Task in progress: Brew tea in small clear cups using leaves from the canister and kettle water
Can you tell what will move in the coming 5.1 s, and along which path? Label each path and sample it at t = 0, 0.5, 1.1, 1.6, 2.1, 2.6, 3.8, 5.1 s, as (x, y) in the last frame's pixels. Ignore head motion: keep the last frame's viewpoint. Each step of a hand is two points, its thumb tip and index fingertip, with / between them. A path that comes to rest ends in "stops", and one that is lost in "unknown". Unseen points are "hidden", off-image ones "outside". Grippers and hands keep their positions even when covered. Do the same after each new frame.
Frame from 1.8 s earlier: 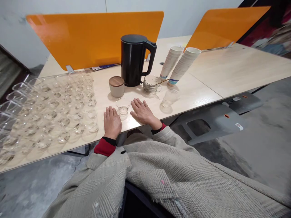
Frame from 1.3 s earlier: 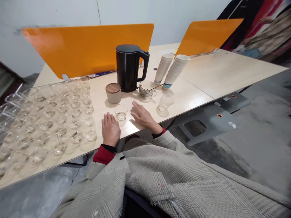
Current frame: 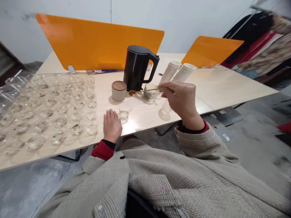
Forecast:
long golden spoon: (146, 90) (130, 107) (129, 108) (130, 107) (150, 88) (159, 90) (156, 93) (156, 93)
right hand: (163, 86)/(156, 89) (139, 101)/(136, 107) (139, 102)/(137, 108) (140, 101)/(137, 108) (168, 86)/(161, 88) (167, 88)/(163, 88) (131, 118)/(131, 109) (131, 118)/(131, 108)

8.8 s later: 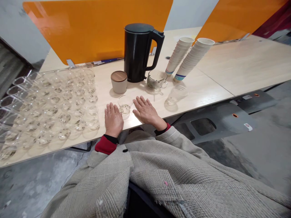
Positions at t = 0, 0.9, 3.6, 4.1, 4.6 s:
small clear plastic cup: (125, 107) (125, 107) (97, 72) (99, 70) (99, 70)
left hand: (119, 113)/(115, 105) (119, 113)/(115, 106) (122, 122)/(120, 113) (122, 120)/(119, 112) (121, 118)/(118, 110)
right hand: (133, 111)/(133, 101) (133, 111)/(133, 101) (90, 71)/(91, 65) (98, 59)/(95, 47) (175, 77)/(176, 78)

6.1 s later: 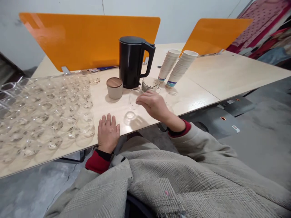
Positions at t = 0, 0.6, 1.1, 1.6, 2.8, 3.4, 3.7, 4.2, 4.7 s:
small clear plastic cup: (134, 102) (120, 105) (119, 104) (119, 102) stops
beige tea canister: (115, 90) (115, 90) (115, 90) (114, 91) (123, 121) (122, 119) (125, 118) stops
round wooden canister lid: (114, 82) (114, 82) (114, 82) (113, 83) (125, 114) (123, 113) (129, 103) (140, 107) (142, 106)
left hand: (117, 124)/(114, 117) (117, 125)/(114, 117) (117, 125)/(114, 117) (117, 125)/(114, 117) (128, 129)/(115, 112) (132, 124)/(117, 109) stops
right hand: (137, 100)/(137, 105) (122, 105)/(122, 109) (120, 106)/(117, 104) (110, 90)/(111, 76) (121, 124)/(118, 104) (116, 121)/(116, 105) (126, 107)/(124, 94) (134, 111)/(138, 101) unknown

